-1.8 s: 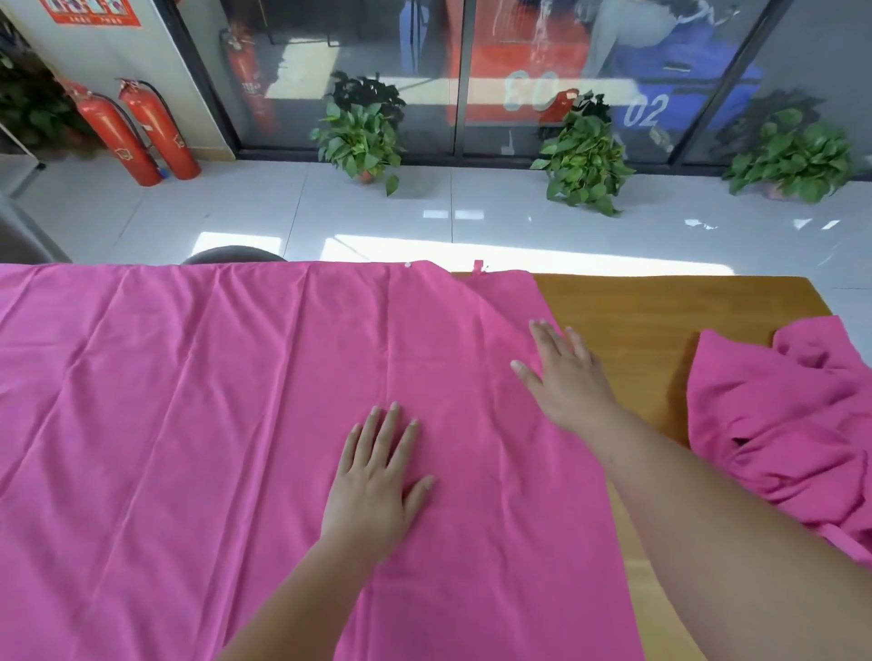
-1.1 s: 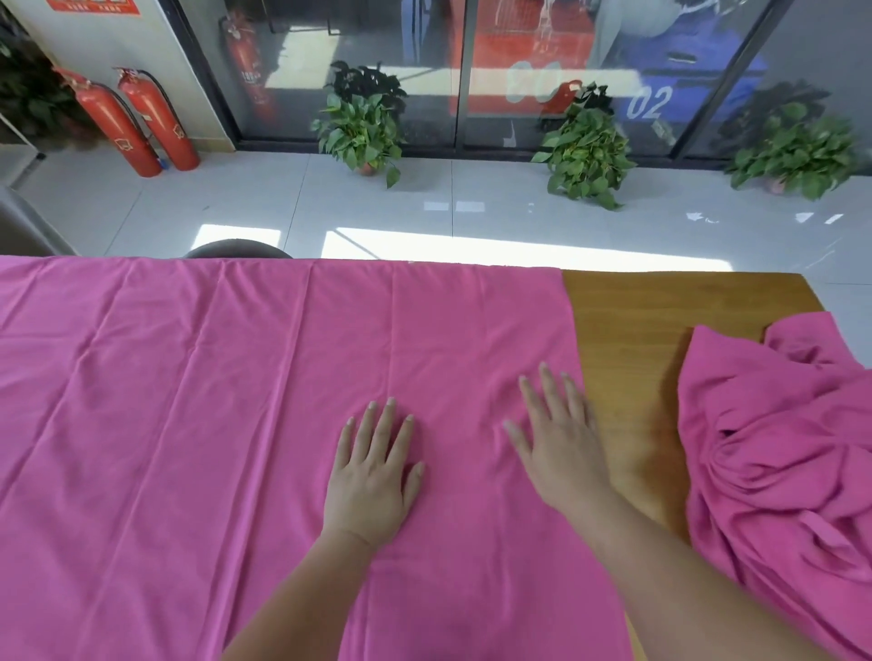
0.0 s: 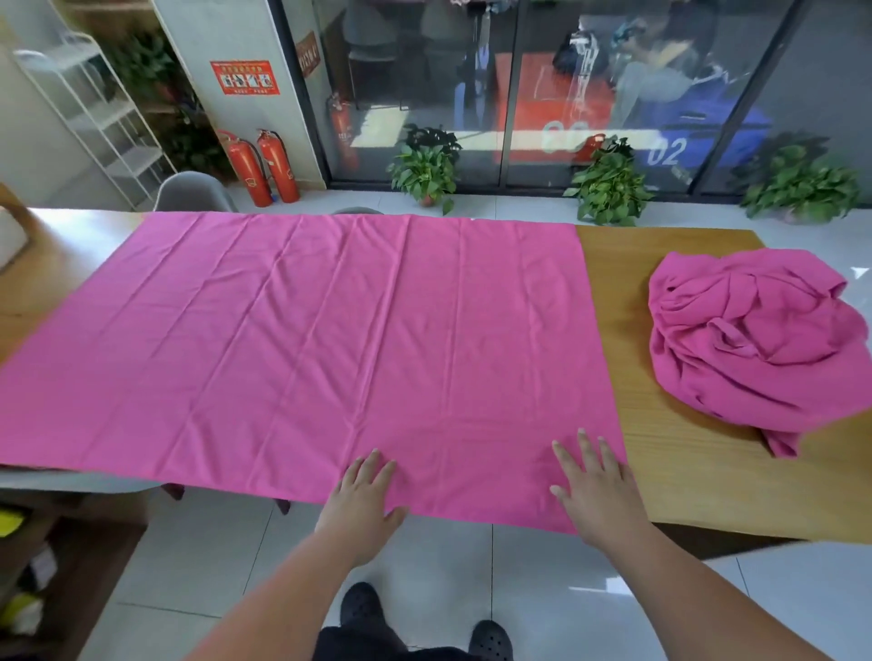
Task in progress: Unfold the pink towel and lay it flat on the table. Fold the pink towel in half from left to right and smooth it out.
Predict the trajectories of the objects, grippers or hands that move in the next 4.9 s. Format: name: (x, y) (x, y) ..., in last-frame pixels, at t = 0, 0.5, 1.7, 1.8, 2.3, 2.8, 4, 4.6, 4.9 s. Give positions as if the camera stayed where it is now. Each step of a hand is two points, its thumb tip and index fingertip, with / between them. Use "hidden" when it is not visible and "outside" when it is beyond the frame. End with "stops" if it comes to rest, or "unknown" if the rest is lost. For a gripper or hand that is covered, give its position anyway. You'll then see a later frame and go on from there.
pink towel: (341, 348) (341, 348) (341, 348) (341, 348) (341, 348) (341, 348) (324, 371) (306, 370) (287, 366)
left hand: (405, 502)/(391, 454) (242, 496)/(240, 446) outside outside (22, 363)/(49, 331) (0, 361)/(34, 336) (60, 299)/(71, 283) (38, 289)/(66, 272) (7, 270)/(43, 261)
right hand: (553, 478)/(561, 434) (326, 459)/(344, 410) (56, 389)/(73, 360) (61, 386)/(77, 359) (44, 394)/(79, 360) outside/(12, 355) outside/(34, 339) outside outside

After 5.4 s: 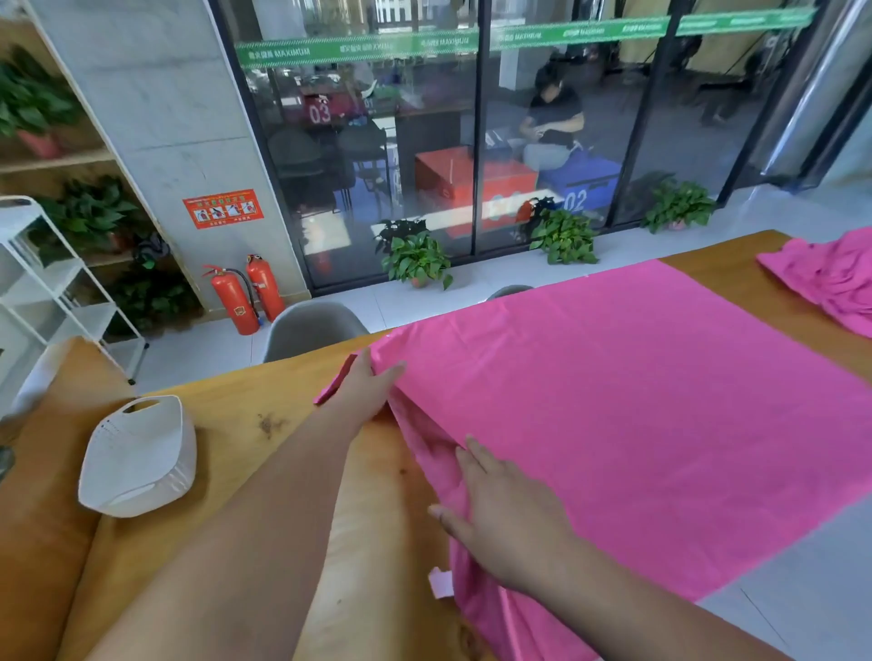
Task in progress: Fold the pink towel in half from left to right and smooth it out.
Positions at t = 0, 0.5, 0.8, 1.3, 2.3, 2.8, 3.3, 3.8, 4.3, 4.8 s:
pink towel: (620, 423) (712, 412) (702, 458) (696, 407) (760, 352) (725, 347) (713, 362) (705, 370) (774, 369) (793, 370)
left hand: (404, 362)/(376, 351) (557, 293)/(512, 288) (639, 266)/(600, 282) (732, 237)/(662, 228) (787, 246)/(735, 233) (795, 336)/(758, 321) (796, 398)/(792, 399) outside/(859, 415) (852, 475)/(857, 466) (865, 497)/(864, 504)
right hand: (433, 497)/(460, 437) (652, 440)/(657, 376) (759, 395)/(753, 342) (845, 330)/(831, 300) outside (855, 347)/(832, 352) outside/(862, 366) outside outside outside

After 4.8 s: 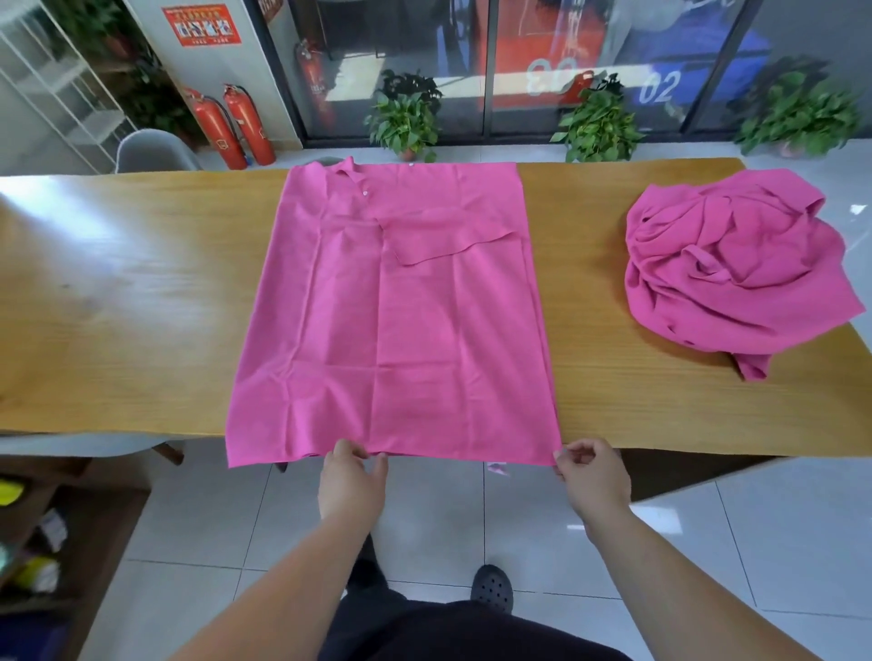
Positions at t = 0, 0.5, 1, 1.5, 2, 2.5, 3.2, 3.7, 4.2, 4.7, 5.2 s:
pink towel: (398, 311) (400, 307) (399, 309) (398, 301) (399, 302) (400, 307) (406, 315) (390, 310) (378, 315) stops
left hand: (380, 458)/(363, 461) (379, 453)/(366, 457) (370, 443)/(359, 449) (366, 436)/(345, 425) (356, 432)/(334, 420) (357, 430)/(334, 423) (362, 447)/(341, 437) (341, 473)/(319, 441) (247, 481)/(236, 438) (250, 473)/(239, 438) (254, 476)/(246, 446)
right hand: (556, 452)/(565, 451) (561, 442)/(570, 442) (555, 443)/(561, 440) (562, 398)/(553, 378) (555, 395)/(539, 376) (556, 407)/(546, 381) (563, 463)/(563, 431) (439, 469)/(446, 439) (379, 476)/(393, 440) (474, 492)/(496, 447) (429, 492)/(432, 460)

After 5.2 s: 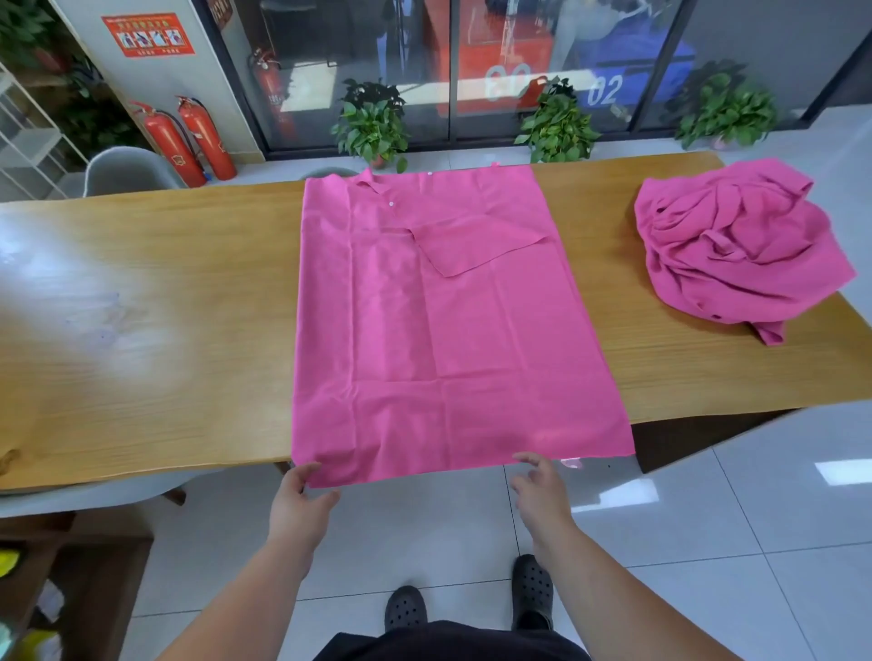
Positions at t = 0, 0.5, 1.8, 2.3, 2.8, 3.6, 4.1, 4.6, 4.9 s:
pink towel: (443, 320) (443, 320) (436, 318) (434, 322) (430, 322) (422, 323) (418, 333) (395, 338) (395, 345)
left hand: (335, 494)/(321, 465) (325, 495)/(316, 465) (229, 443)/(251, 449) (250, 491)/(265, 458) (263, 471)/(266, 461) (255, 445)/(265, 415) (257, 430)/(258, 403) (222, 426)/(220, 392) (228, 489)/(224, 458)
right hand: (516, 483)/(513, 452) (470, 454)/(480, 436) (489, 431)/(483, 412) (483, 471)/(476, 446) (467, 458)/(458, 439) (471, 457)/(476, 416) (470, 459)/(481, 416) (459, 464)/(472, 420) (456, 489)/(465, 447)

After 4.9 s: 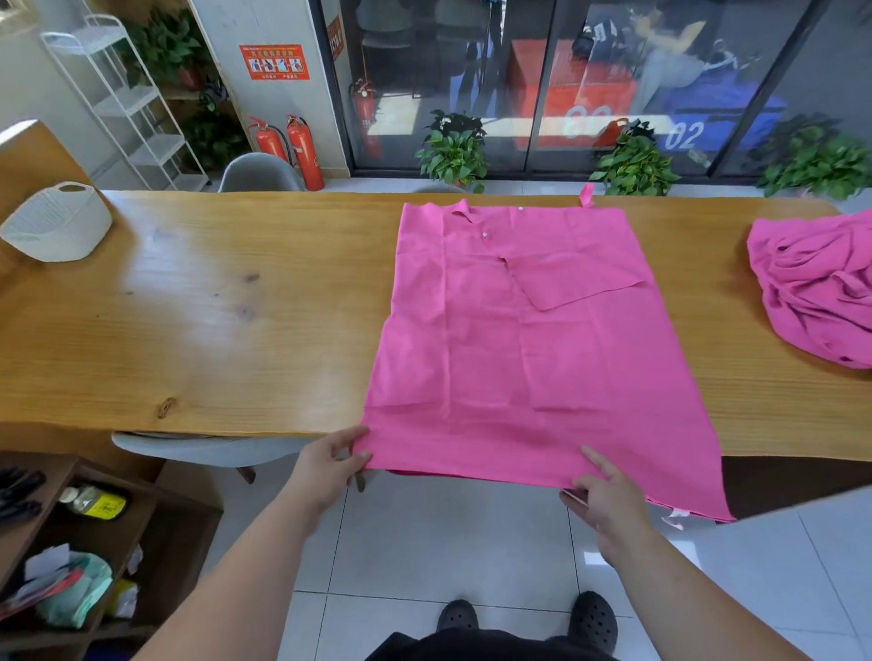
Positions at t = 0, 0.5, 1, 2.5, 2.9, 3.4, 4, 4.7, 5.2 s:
pink towel: (531, 343) (524, 375) (524, 356) (530, 375) (522, 374) (529, 367) (540, 355) (542, 341) (537, 342)
left hand: (371, 456)/(368, 427) (341, 520)/(347, 497) (409, 450)/(409, 424) (485, 402)/(483, 364) (481, 379)/(479, 351) (491, 331)/(483, 310) (502, 294)/(497, 271) (511, 266)/(509, 263) (524, 270)/(515, 268)
right hand: (578, 490)/(584, 452) (584, 532)/(577, 514) (590, 453)/(600, 424) (605, 417)/(596, 405) (604, 396)/(596, 387) (653, 295)/(650, 293) (643, 285)/(641, 278) (642, 281)/(637, 273) (633, 276)/(640, 274)

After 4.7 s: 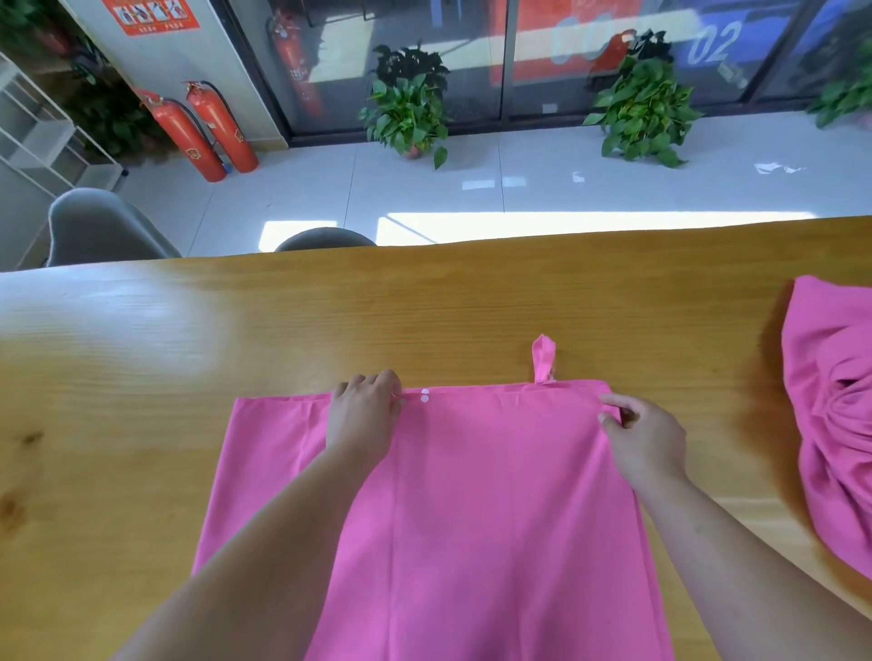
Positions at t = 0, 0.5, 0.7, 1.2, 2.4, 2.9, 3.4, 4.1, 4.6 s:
pink towel: (436, 545) (432, 539) (432, 542) (431, 568) (419, 616) (422, 578) (429, 568) stops
left hand: (399, 399)/(394, 396) (421, 399)/(410, 393) (414, 404)/(407, 393) (388, 399)/(389, 403) (366, 405)/(366, 411) (393, 411)/(388, 416) (436, 490)/(425, 438) (319, 462)/(326, 417) (256, 429)/(250, 428)
right hand: (604, 415)/(598, 399) (592, 402)/(604, 398) (598, 401)/(611, 394) (619, 395)/(626, 393) (622, 407)/(635, 415) (618, 417)/(609, 414) (541, 492)/(555, 439) (398, 457)/(418, 408) (399, 458)/(419, 408)

